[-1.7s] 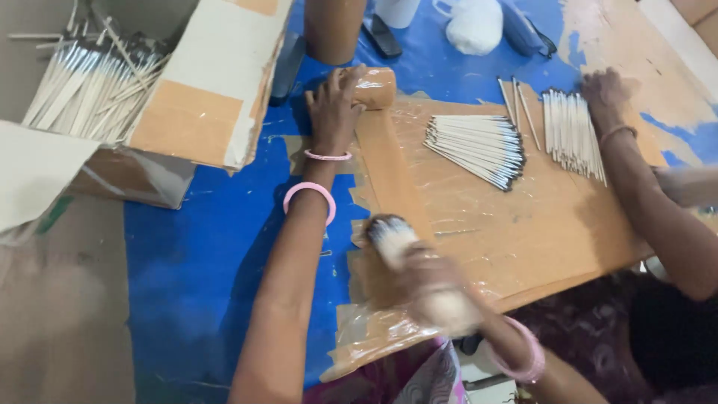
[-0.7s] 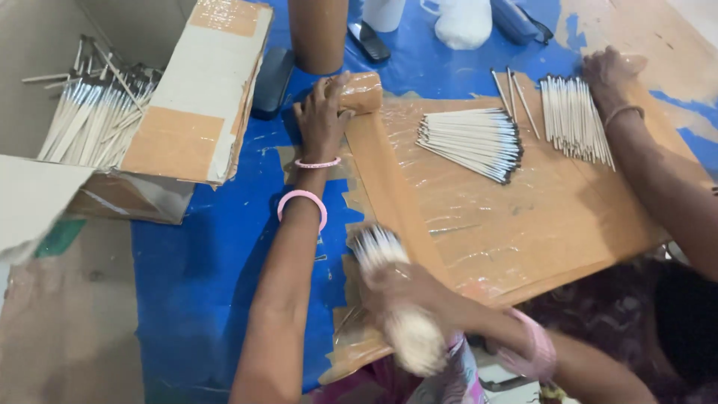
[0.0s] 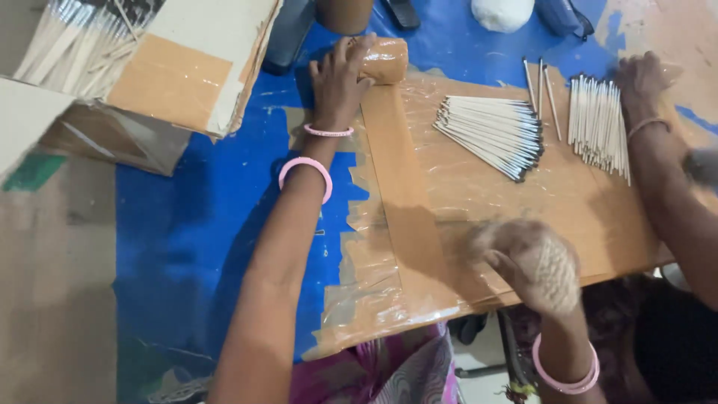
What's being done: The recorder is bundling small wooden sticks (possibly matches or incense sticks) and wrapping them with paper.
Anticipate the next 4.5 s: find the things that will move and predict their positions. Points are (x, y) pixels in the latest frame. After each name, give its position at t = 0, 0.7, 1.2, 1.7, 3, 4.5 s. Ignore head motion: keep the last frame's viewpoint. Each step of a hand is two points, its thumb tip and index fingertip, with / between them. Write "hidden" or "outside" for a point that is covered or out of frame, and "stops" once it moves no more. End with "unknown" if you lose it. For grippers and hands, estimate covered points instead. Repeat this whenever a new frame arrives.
bundle of wooden paintbrushes: (530, 260) (398, 78) (504, 331) (394, 103) (400, 98) (261, 165)
rolled wad of brown tape: (378, 62) (365, 53) (383, 56) (376, 52) (379, 46) (391, 50)
left hand: (371, 77)/(371, 27) (373, 74)/(371, 24) (375, 79)/(376, 35) (375, 71)/(377, 26) (375, 77)/(376, 28) (400, 58)/(381, 21)
right hand: (501, 265)/(512, 253) (388, 40)/(402, 22) (507, 354)/(526, 357) (393, 57)/(401, 52) (395, 97)/(407, 87) (444, 117)/(444, 114)

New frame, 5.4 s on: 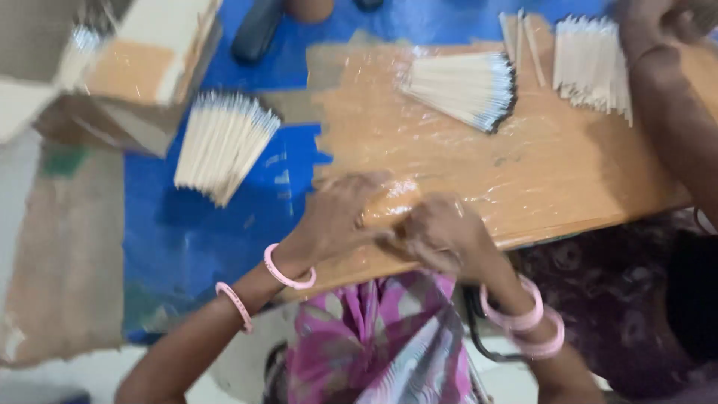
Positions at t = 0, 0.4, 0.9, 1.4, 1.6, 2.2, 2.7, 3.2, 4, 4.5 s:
bundle of wooden paintbrushes: (462, 86) (462, 86) (462, 86) (462, 86) (462, 86) (462, 86) (462, 86) (476, 98) (416, 23) (463, 156)
rolled wad of brown tape: (388, 202) (393, 191) (344, 57) (352, 50) (356, 46) (355, 47) (354, 40) (353, 45) (350, 32) (353, 39)
left hand: (391, 220)/(382, 165) (397, 213)/(385, 165) (348, 79)/(327, 49) unknown
right hand: (409, 243)/(411, 227) (398, 262)/(399, 248) (425, 274)/(417, 264) (416, 276)/(414, 264) (411, 276)/(411, 263) (395, 288)/(388, 277) (434, 161)/(420, 136) (429, 92)/(442, 73) (374, 16)/(388, 12) (413, 145)/(428, 135)

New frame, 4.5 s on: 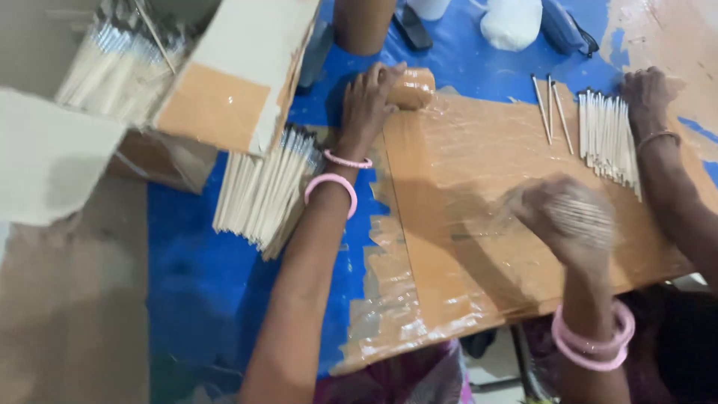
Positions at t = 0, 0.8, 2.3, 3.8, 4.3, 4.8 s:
bundle of wooden paintbrushes: (552, 215) (502, 293) (420, 116) (542, 306) (481, 195) (453, 268)
rolled wad of brown tape: (407, 89) (407, 90) (389, 92) (400, 92) stops
right hand: (499, 201)/(518, 194) (534, 288)/(542, 287) (407, 92)/(417, 85) (497, 311)/(514, 302) (476, 187)/(476, 187) (459, 233)/(456, 231)

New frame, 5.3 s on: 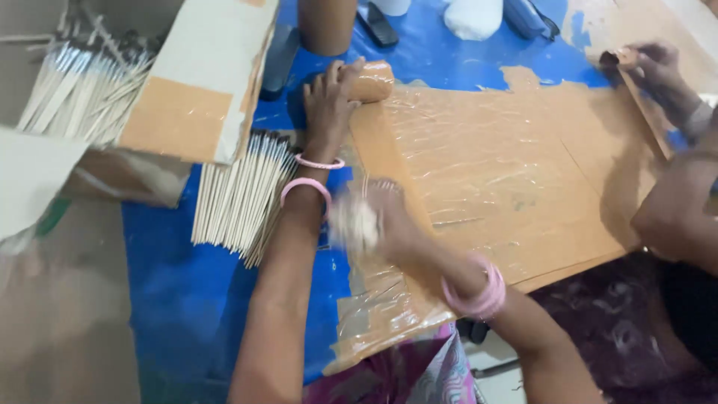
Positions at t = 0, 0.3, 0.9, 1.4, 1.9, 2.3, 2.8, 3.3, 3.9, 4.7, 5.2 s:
bundle of wooden paintbrushes: (361, 219) (464, 160) (398, 137) (545, 279) (535, 267) (463, 201) (410, 199) (461, 232) (468, 296) (465, 185) (452, 177)
rolled wad of brown tape: (366, 82) (362, 67) (363, 77) (362, 75) (357, 83) (358, 80) (361, 82) (360, 85) (355, 77) stops
left hand: (357, 100)/(362, 55) (355, 95)/(355, 50) (351, 98)/(354, 53) (352, 101)/(348, 56) (349, 105)/(350, 58) (351, 101)/(349, 56) (353, 100)/(353, 54) (353, 103)/(352, 56) stops
right hand: (364, 223)/(362, 207) (472, 141)/(466, 148) (394, 124)/(395, 116) (494, 263)/(491, 258) (510, 247)/(511, 239) (444, 204)/(460, 203) (403, 180)/(404, 174) (456, 224)/(459, 219) (455, 266)/(451, 250) (471, 165)/(464, 162) (458, 166)/(445, 164)

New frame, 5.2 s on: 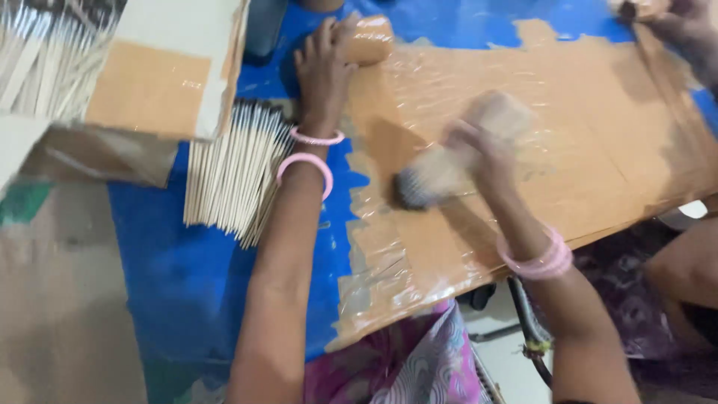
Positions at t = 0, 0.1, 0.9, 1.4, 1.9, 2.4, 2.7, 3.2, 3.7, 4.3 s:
bundle of wooden paintbrushes: (462, 153) (396, 140) (490, 243) (478, 221) (397, 80) (491, 245) (499, 110) (476, 99) stops
single wooden paintbrush: hidden hidden (440, 173) (440, 173) (440, 173) (440, 173) (440, 173) (583, 114) (520, 124) (520, 124)
left hand: (358, 68)/(356, 17) (358, 69)/(361, 16) (355, 66)/(353, 12) (356, 66)/(357, 13) (355, 67)/(346, 20) (357, 68)/(358, 10) (362, 71)/(365, 12) (360, 74)/(363, 17) (365, 73)/(370, 17) (382, 71)/(364, 10)
right hand: (471, 141)/(457, 138) (391, 136)/(389, 131) (497, 242)/(513, 236) (480, 193)/(491, 188) (393, 68)/(398, 56) (481, 239)/(496, 235) (445, 110)/(458, 87) (583, 73)/(590, 70) (570, 73)/(554, 72) (542, 63)/(542, 62)

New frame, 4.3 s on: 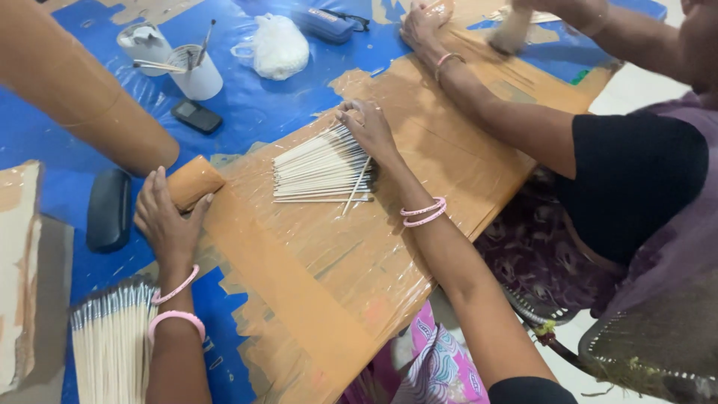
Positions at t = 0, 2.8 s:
rolled wad of brown tape: (192, 184) (177, 172)
right hand: (338, 114)/(343, 108) (345, 85)/(350, 83)

